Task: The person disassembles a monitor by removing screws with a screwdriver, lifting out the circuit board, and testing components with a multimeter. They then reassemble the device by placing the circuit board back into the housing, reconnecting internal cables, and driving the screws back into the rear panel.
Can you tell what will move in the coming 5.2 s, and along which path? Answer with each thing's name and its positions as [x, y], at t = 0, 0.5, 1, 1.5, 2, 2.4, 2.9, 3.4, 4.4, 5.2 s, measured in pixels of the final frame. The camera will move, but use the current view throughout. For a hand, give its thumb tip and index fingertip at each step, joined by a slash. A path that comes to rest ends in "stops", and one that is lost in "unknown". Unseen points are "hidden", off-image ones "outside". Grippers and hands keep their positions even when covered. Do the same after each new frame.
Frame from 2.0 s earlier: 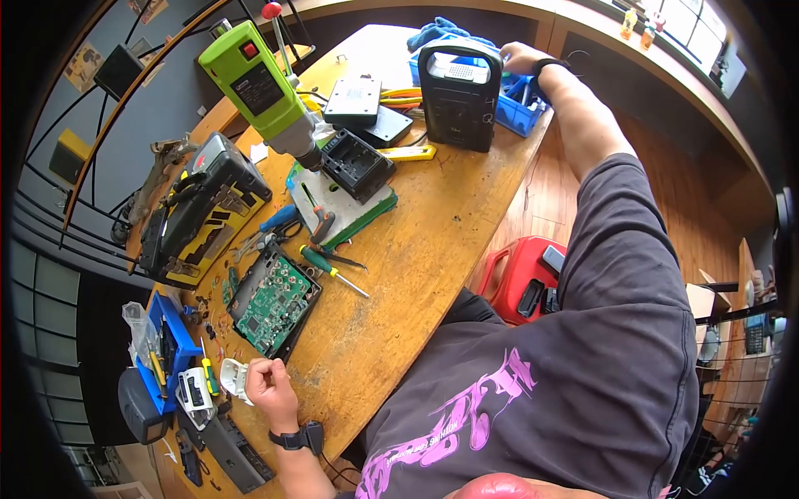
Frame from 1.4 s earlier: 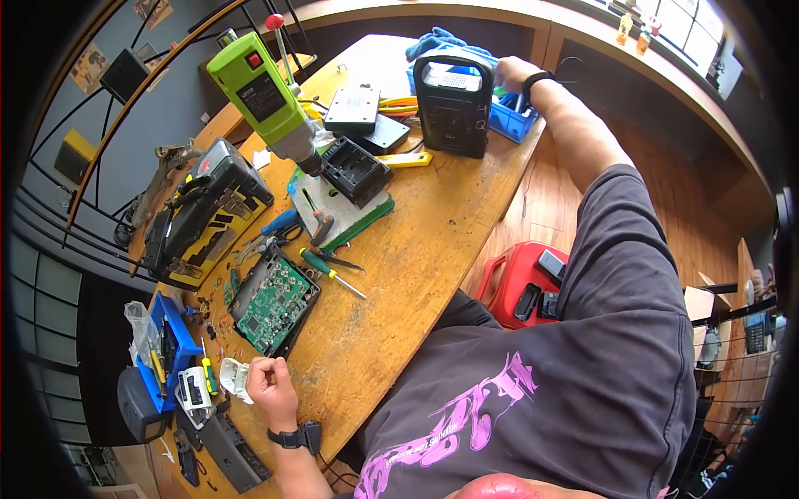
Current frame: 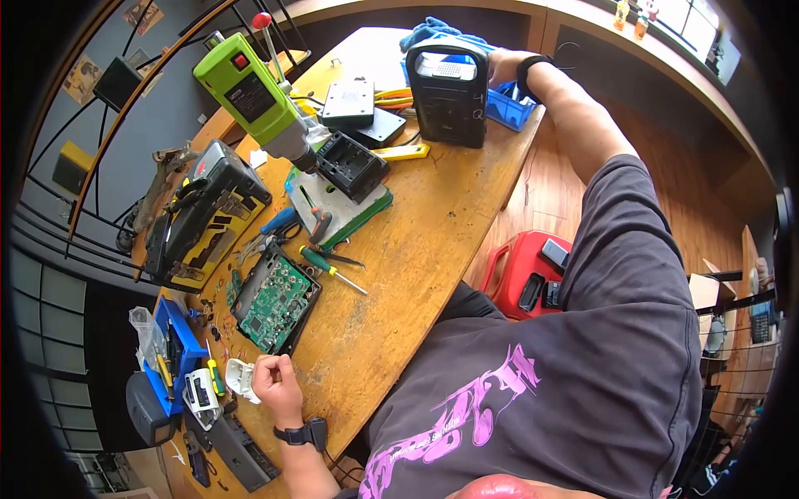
light gray intercom box: hidden hidden hidden hidden hidden [439, 8] [302, 137] [264, 346] [289, 349] [248, 359]
right hand: [490, 89]/[486, 81] [486, 85]/[481, 73] [491, 60]/[484, 48] [483, 65]/[481, 57] [432, 55]/[419, 48] [458, 21]/[452, 1] [318, 115]/[292, 87] [257, 331]/[254, 316] [294, 346]/[280, 323] [291, 325]/[292, 317]

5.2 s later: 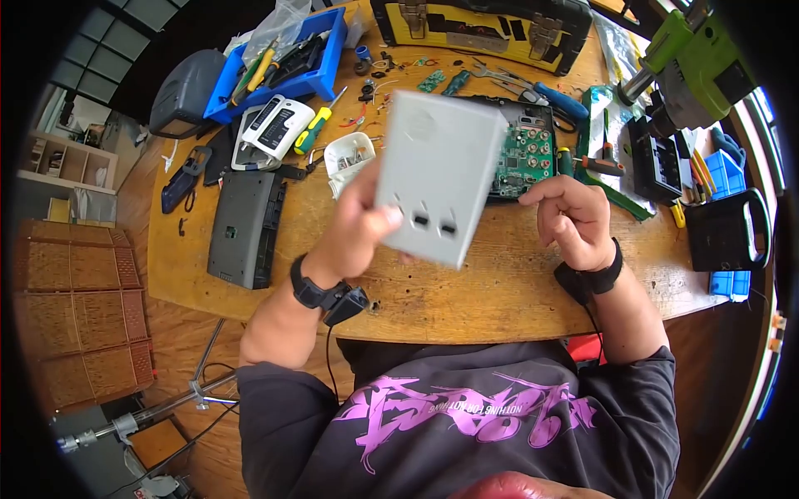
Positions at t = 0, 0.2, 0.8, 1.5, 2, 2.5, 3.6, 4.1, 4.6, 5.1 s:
light gray intercom box: [438, 177] [359, 106] [366, 68] [371, 79] [380, 84] stops
green circuit board: [514, 160] [514, 160] [514, 160] [514, 160] [514, 160] [514, 160] [505, 156] [503, 149] [468, 139] [474, 265]
left hand: [394, 209]/[421, 163] [336, 136]/[372, 131] [354, 75]/[363, 83] [356, 80]/[341, 84] [385, 113]/[348, 82] [468, 201]/[487, 90] [476, 194]/[494, 121] [477, 195]/[477, 114] [453, 194]/[432, 102] [438, 288]/[469, 215]
right hand: [544, 220]/[530, 203] [532, 212]/[528, 204] [564, 185]/[547, 198] [640, 159]/[583, 157] [634, 153]/[576, 153] [635, 152]/[579, 151] [635, 148]/[590, 150] [631, 147]/[588, 150] [629, 147]/[588, 153] [588, 160]/[563, 137]

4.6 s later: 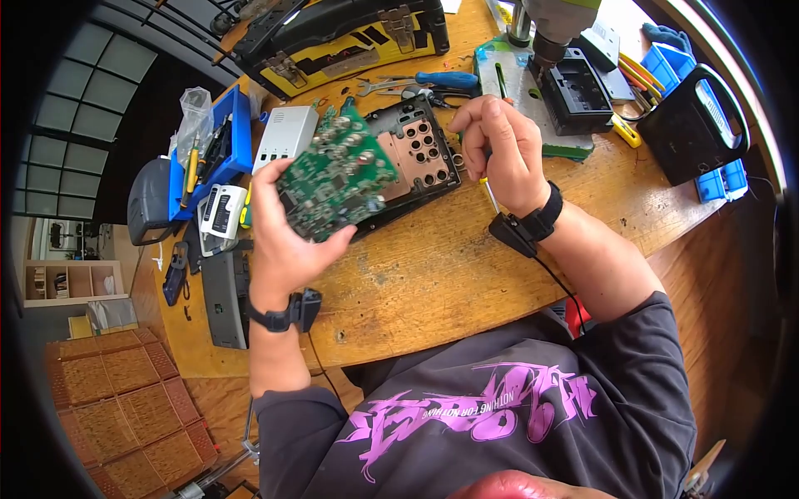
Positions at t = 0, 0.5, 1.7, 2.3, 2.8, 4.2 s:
green circuit board: [335, 176] [390, 280] [367, 259] [366, 246] [364, 239] [363, 223]
left hand: [346, 227]/[291, 163] [368, 309]/[364, 240] [356, 298]/[337, 225] [360, 287]/[332, 215] [357, 283]/[318, 198] [341, 254]/[309, 194]
right hand: [491, 100]/[454, 129] [437, 142]/[421, 128] [427, 194]/[389, 189] [417, 221]/[387, 202] [415, 204]/[390, 183] [422, 184]/[394, 167]

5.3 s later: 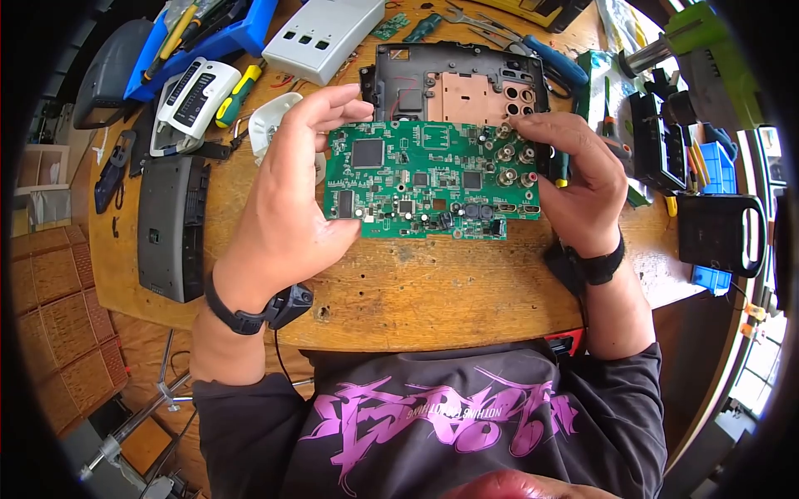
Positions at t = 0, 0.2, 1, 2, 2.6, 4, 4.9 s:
green circuit board: [432, 178] [433, 178] [440, 172] [440, 119] [457, 112] [478, 83] [475, 86]
left hand: [362, 196]/[358, 87] [369, 192]/[357, 85] [370, 176]/[344, 85] [377, 148]/[346, 98] [404, 165]/[357, 76] [420, 124]/[394, 64] [418, 131]/[403, 74]
right hand: [521, 160]/[521, 125] [522, 161]/[522, 125] [525, 156]/[532, 119] [511, 156]/[532, 139] [532, 131]/[537, 129] [558, 140]/[556, 96] [556, 145]/[560, 99]

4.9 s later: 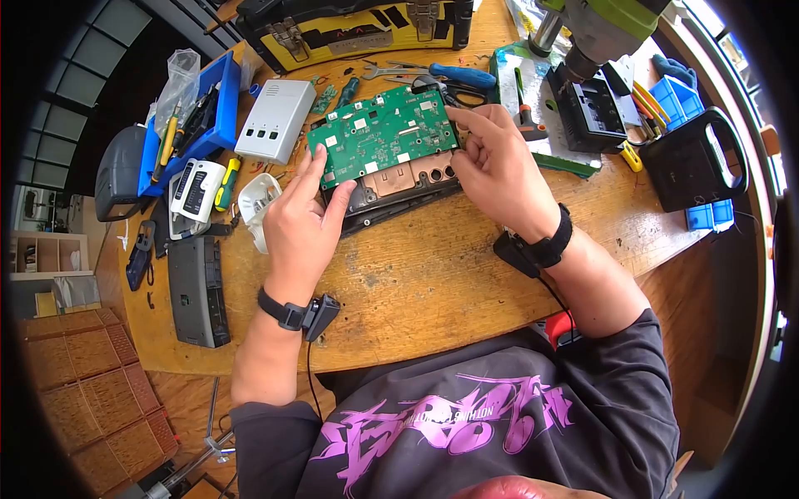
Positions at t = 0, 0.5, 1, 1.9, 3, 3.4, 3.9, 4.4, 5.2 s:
green circuit board: [382, 133] [383, 137] [381, 135] [375, 137] [361, 178] [376, 267] [391, 267] stops
black housing with copper plate: [392, 162] [392, 162] [392, 162] [379, 157] [363, 194] [377, 279] [395, 280] stops
green and yellow screwdriver: [455, 172] [455, 172] [455, 172] [455, 172] [455, 172] [455, 172] [455, 172] [474, 173] [407, 106]
left hand: [348, 184]/[325, 146] [344, 185]/[326, 152] [332, 183]/[323, 151] [328, 194]/[316, 155] [301, 238]/[258, 177] [322, 324]/[301, 242] [334, 329]/[310, 246] [339, 364]/[330, 241] [349, 339]/[349, 246]
right hand: [460, 155]/[453, 114] [460, 158]/[450, 119] [459, 157]/[445, 124] [457, 160]/[445, 127] [448, 198]/[440, 161] [460, 297]/[449, 258] [488, 216]/[491, 198] [467, 132]/[473, 109] [440, 71]/[426, 45]

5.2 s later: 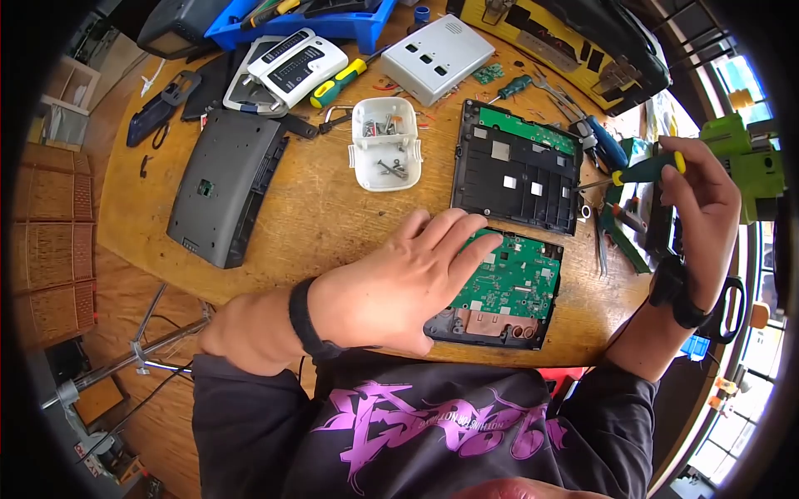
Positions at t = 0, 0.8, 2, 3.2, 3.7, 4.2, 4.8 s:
green and yellow screwdriver: [634, 173] [524, 121] [467, 126] [604, 223] [603, 221] [601, 227] [601, 235]
right hand: [661, 168]/[660, 140] [581, 128]/[577, 89] [510, 134]/[504, 92] [647, 220]/[645, 187] [647, 222]/[644, 188] [645, 230]/[644, 192] [643, 246]/[647, 205]

